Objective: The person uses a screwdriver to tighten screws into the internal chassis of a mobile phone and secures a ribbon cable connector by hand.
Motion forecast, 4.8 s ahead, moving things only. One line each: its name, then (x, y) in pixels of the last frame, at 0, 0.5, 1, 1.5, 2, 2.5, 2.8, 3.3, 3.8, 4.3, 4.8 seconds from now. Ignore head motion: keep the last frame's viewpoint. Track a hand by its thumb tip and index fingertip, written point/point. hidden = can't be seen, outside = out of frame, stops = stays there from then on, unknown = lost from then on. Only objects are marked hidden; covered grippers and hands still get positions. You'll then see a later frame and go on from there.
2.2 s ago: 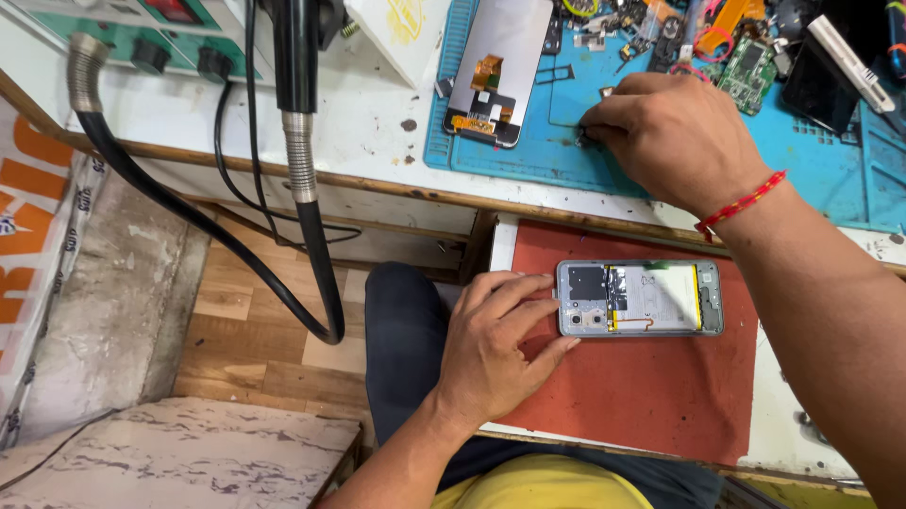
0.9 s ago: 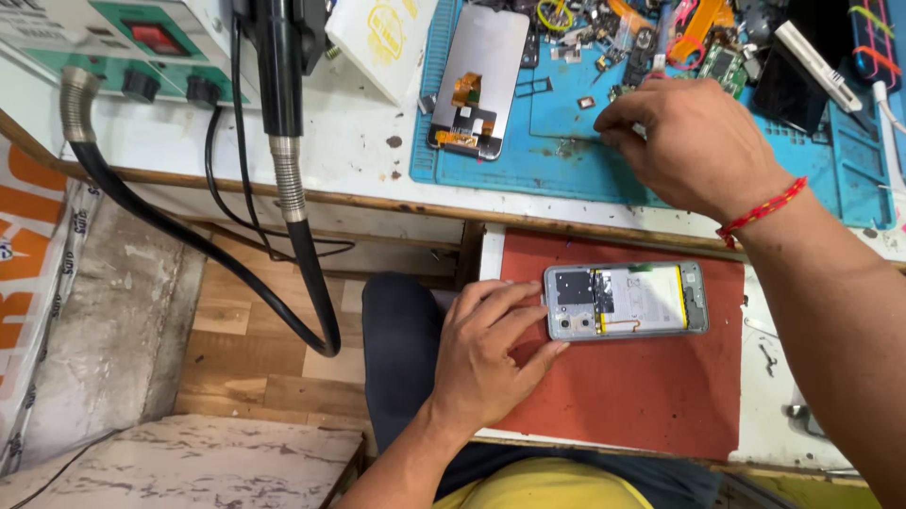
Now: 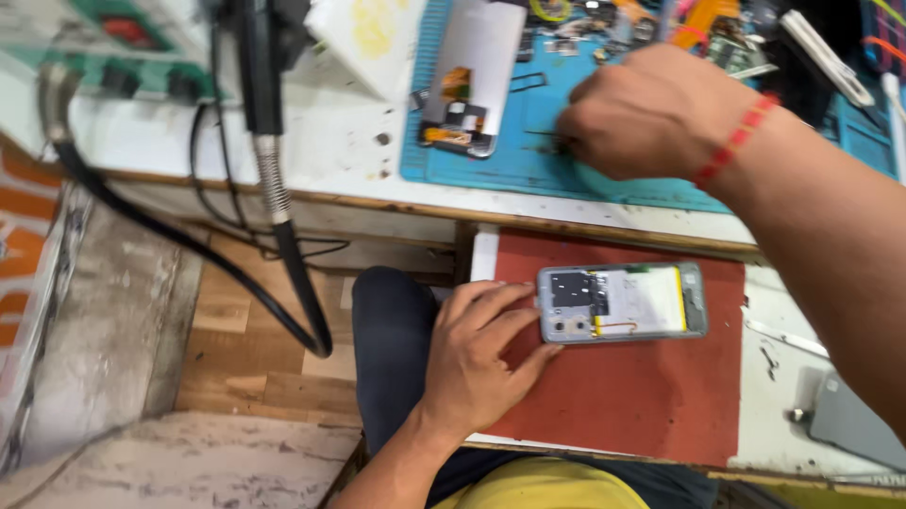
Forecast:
yellow and black screwdriver: hidden hidden hidden hidden (791, 370) (828, 291) (813, 287) (808, 284) (798, 288) (773, 282) (780, 275)
right hand: (585, 135)/(581, 135) (720, 286)/(735, 278) (710, 306)/(713, 296) (714, 308)/(713, 304) (806, 375)/(871, 378) (804, 302)/outside (793, 291)/(898, 288) (780, 288)/(885, 282) (740, 302)/(851, 281) (754, 301)/(777, 274) (755, 285)/(771, 238)

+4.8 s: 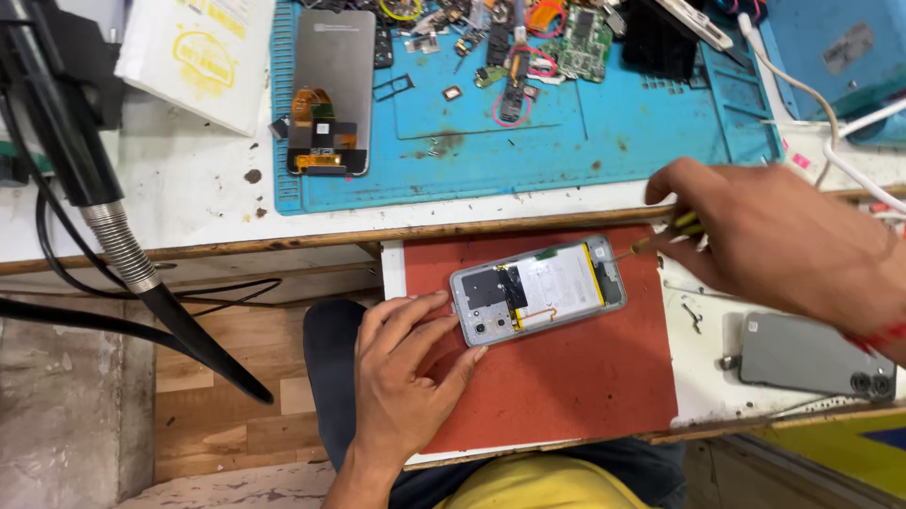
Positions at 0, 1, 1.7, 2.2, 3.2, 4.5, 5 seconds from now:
yellow and black screwdriver: (674, 230) (691, 186) hidden hidden hidden hidden hidden
left hand: (478, 353)/(455, 319) (475, 350)/(449, 316) (472, 348)/(449, 315) (472, 349)/(449, 316) (470, 350)/(447, 318) (520, 356)/(498, 261) (527, 358)/(493, 259)
right hand: (654, 245)/(660, 195) (675, 207)/(712, 134) (446, 135)/(428, 132) (454, 138)/(457, 119) (438, 135)/(444, 117) (621, 261)/(622, 255) (620, 258)/(624, 251)

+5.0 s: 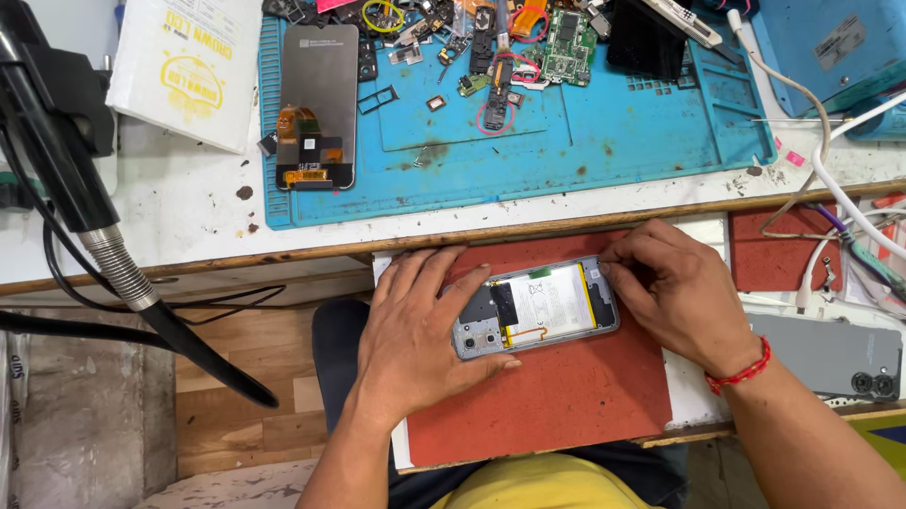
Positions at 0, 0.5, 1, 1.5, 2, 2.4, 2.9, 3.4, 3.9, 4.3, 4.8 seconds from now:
yellow and black screwdriver: hidden hidden hidden (694, 285) (701, 280) (677, 249) (667, 246) (665, 244) (660, 247) (658, 244) (655, 226)
right hand: (607, 267)/(611, 259) (608, 271)/(605, 262) (605, 269)/(605, 260) (675, 268)/(710, 242) (672, 291)/(754, 255) (645, 255)/(725, 239) (638, 252)/(711, 237) (635, 254)/(707, 237) (630, 259)/(697, 240) (625, 258)/(696, 241) (619, 253)/(683, 214)

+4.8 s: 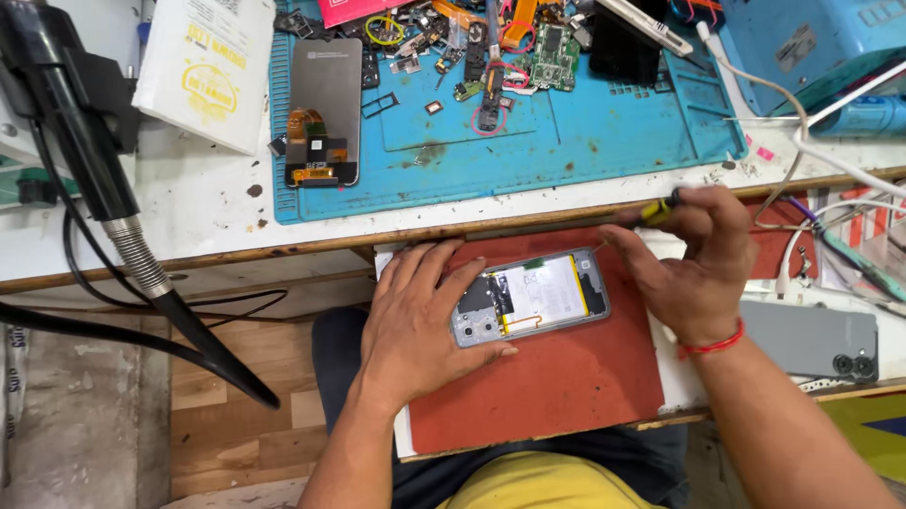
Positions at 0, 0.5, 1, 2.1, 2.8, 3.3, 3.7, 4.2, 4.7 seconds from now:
yellow and black screwdriver: (644, 218) (639, 228) (610, 230) (631, 231) hidden hidden hidden hidden hidden
right hand: (612, 246)/(669, 205) (618, 238)/(647, 211) (609, 223)/(625, 198) (602, 251)/(616, 201) (475, 124)/(481, 98) (425, 151)/(429, 148) (431, 147)/(454, 141) (582, 272)/(591, 264) (592, 272)/(583, 264)

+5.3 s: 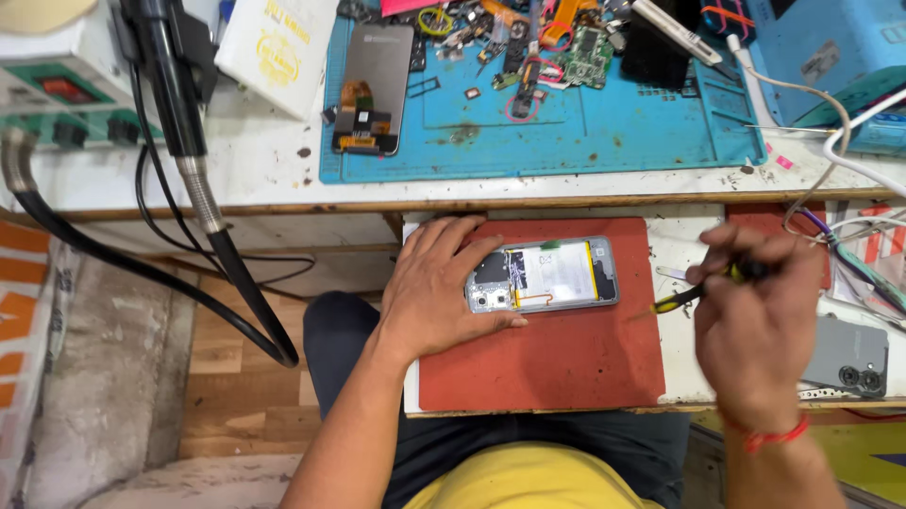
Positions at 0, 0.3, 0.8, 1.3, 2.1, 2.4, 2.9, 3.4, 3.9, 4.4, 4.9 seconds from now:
yellow and black screwdriver: (702, 288) (684, 285) (699, 200) (679, 211) (681, 213) (680, 214) (675, 219) (639, 224) (641, 211) (622, 225) (611, 224)
right hand: (714, 272)/(757, 252) (670, 303)/(734, 259) (668, 214)/(757, 179) (660, 217)/(733, 197) (657, 222)/(733, 198) (655, 227)/(729, 204) (654, 230)/(726, 208) (622, 248)/(671, 215) (616, 223)/(675, 193) (640, 222)/(629, 219) (631, 218)/(629, 222)

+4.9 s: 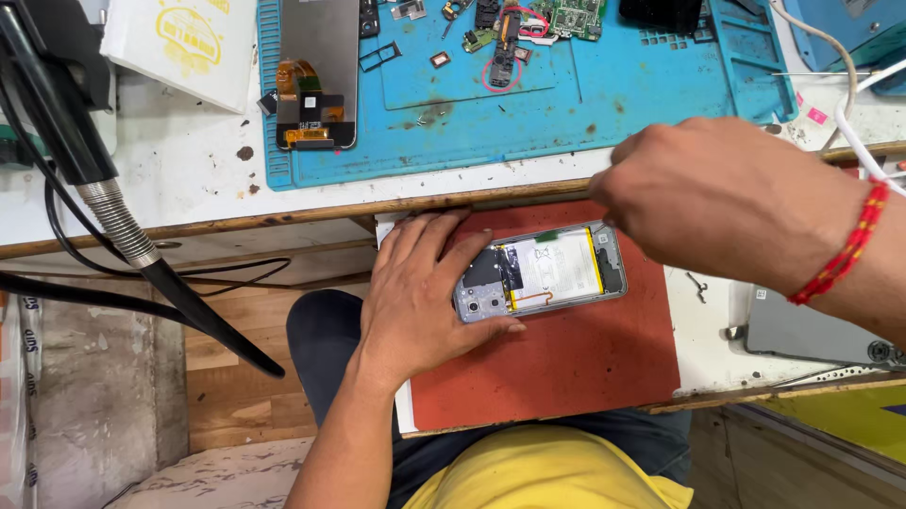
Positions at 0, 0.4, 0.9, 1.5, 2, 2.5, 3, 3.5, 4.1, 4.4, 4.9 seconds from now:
right hand: (638, 210)/(635, 212) (646, 207)/(653, 212) (637, 220)/(601, 212) (641, 211)/(653, 182) (632, 222)/(617, 178) (634, 207)/(654, 170) (632, 218)/(617, 180) (621, 215)/(628, 167) (551, 110)/(532, 78) (467, 98)/(453, 100) (458, 96)/(465, 94)

